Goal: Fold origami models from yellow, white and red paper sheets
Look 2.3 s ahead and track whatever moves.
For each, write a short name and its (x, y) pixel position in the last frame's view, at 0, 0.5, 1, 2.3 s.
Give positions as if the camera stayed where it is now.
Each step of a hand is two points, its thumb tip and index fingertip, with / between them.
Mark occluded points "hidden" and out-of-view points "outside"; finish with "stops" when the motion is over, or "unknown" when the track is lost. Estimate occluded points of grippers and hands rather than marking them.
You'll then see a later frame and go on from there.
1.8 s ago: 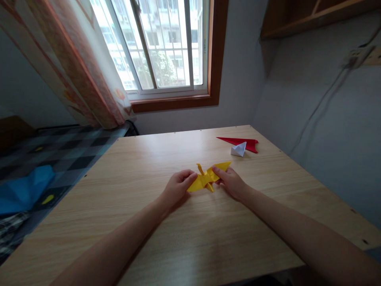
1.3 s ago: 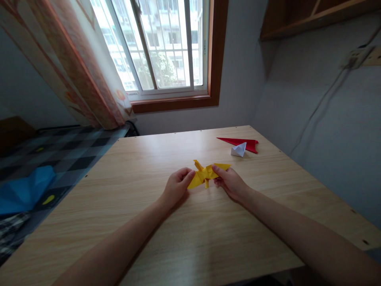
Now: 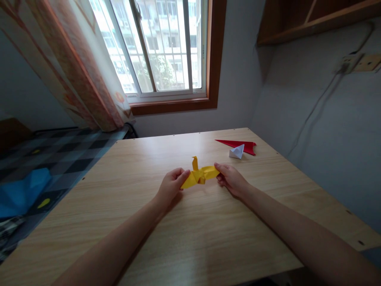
yellow origami crane: (199, 176) (211, 154) (220, 149) (220, 152)
left hand: (191, 171)/(186, 181) (178, 166)/(182, 165) (181, 166)/(184, 167) (196, 188)/(193, 172)
right hand: (214, 163)/(215, 172) (223, 158)/(225, 158) (223, 158)/(222, 154) (202, 188)/(204, 171)

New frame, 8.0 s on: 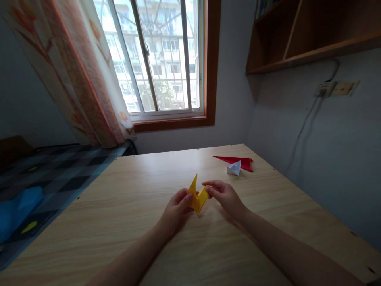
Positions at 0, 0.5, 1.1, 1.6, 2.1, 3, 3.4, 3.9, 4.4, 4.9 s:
yellow origami crane: (197, 199) (194, 199) (196, 205) (195, 190) (193, 192) (201, 201) (196, 196) (197, 198) stops
left hand: (193, 194)/(196, 195) (192, 194)/(187, 187) (197, 202)/(199, 199) (185, 185)/(197, 190) (191, 194)/(194, 192) (198, 200)/(202, 198) (196, 197)/(198, 200) (197, 198)/(198, 203) (195, 197)/(196, 201) (197, 198)/(199, 197)
right hand: (206, 189)/(202, 185) (205, 195)/(201, 188) (208, 192)/(208, 194) (208, 188)/(206, 190) (203, 202)/(203, 205) (201, 198)/(203, 196) (201, 201)/(197, 196) (201, 201)/(199, 197) (206, 193)/(205, 190) (206, 197)/(205, 193)

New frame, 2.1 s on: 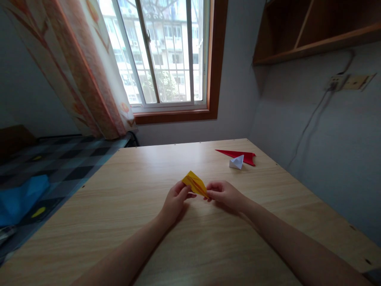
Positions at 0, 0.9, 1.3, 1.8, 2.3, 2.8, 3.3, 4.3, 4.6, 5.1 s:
yellow origami crane: (195, 184) (203, 192) (197, 188) (199, 190) (200, 191) (200, 191) (199, 196) (203, 194) (202, 197) (202, 199)
left hand: (193, 185)/(196, 183) (199, 191)/(203, 190) (198, 189)/(199, 191) (199, 190)/(200, 194) (197, 189)/(198, 193) (199, 189)/(201, 189) (199, 189)/(203, 189) (200, 191)/(205, 189) (199, 192)/(201, 194) (201, 194)/(199, 198)
right hand: (204, 193)/(204, 196) (203, 190)/(205, 188) (202, 192)/(199, 187) (203, 192)/(201, 189) (208, 185)/(207, 182) (208, 189)/(207, 185) (207, 190)/(203, 186) (208, 185)/(205, 186) (205, 189)/(206, 188) (202, 193)/(203, 192)

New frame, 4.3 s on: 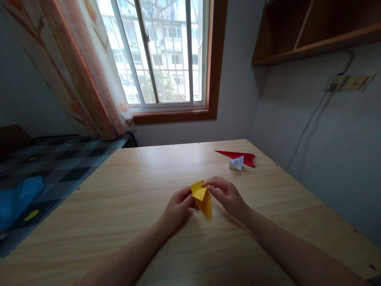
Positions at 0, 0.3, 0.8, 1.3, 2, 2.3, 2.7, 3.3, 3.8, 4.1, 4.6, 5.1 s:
yellow origami crane: (202, 197) (201, 200) (201, 202) (202, 200) (200, 199) (201, 200) (192, 193) (197, 189) (199, 185) (199, 188) (201, 198) (198, 195)
left hand: (199, 194)/(204, 192) (198, 195)/(200, 197) (200, 197)/(198, 200) (198, 194)/(191, 187) (192, 197)/(197, 186) (193, 195)/(197, 188) (189, 183)/(187, 187) (192, 191)/(196, 183) (198, 192)/(199, 194) (199, 192)/(199, 191) (200, 192)/(200, 190) (198, 190)/(198, 184)
right hand: (207, 188)/(204, 188) (204, 192)/(205, 190) (201, 196)/(202, 195) (204, 190)/(205, 184) (204, 193)/(200, 187) (204, 193)/(199, 187) (201, 201)/(201, 180) (204, 195)/(203, 192) (208, 188)/(207, 174) (210, 188)/(207, 171) (208, 190)/(202, 190) (203, 194)/(200, 193)

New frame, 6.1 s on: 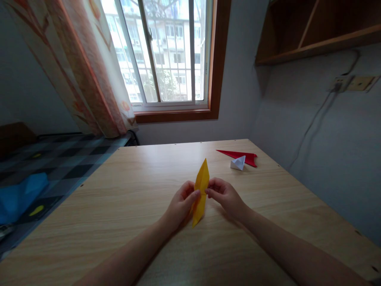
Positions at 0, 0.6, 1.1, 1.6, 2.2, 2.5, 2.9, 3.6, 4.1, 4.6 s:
yellow origami crane: (201, 191) (202, 190) (208, 186) (211, 180) (201, 189) (197, 191) (195, 190) (198, 193) (195, 198) (197, 201)
left hand: (202, 192)/(198, 192) (201, 190)/(198, 191) (210, 200)/(200, 191) (203, 194)/(195, 186) (195, 183)/(191, 188) (193, 183)/(189, 188) (192, 184)/(187, 178) (197, 187)/(190, 180) (198, 189)/(194, 182) (199, 192)/(193, 181)
right hand: (205, 191)/(205, 189) (205, 187)/(206, 186) (211, 179)/(214, 181) (212, 176)/(215, 178) (207, 187)/(216, 176) (206, 192)/(202, 186) (204, 195)/(200, 188) (206, 192)/(200, 186) (206, 195)/(199, 191) (205, 197)/(202, 198)

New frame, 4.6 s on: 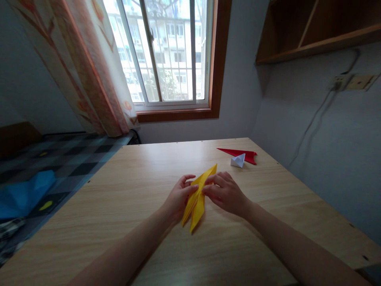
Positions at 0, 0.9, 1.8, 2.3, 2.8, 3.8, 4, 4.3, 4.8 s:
yellow origami crane: (198, 195) (196, 185) (194, 177) (195, 178) (192, 175) (198, 179) (198, 179) (198, 182) (194, 183)
left hand: (200, 187)/(195, 177) (195, 184)/(195, 176) (194, 179)/(192, 178) (194, 180)/(191, 176) (194, 179)/(192, 175) (198, 181)/(195, 179) stops
right hand: (206, 192)/(203, 193) (213, 181)/(211, 183) unknown

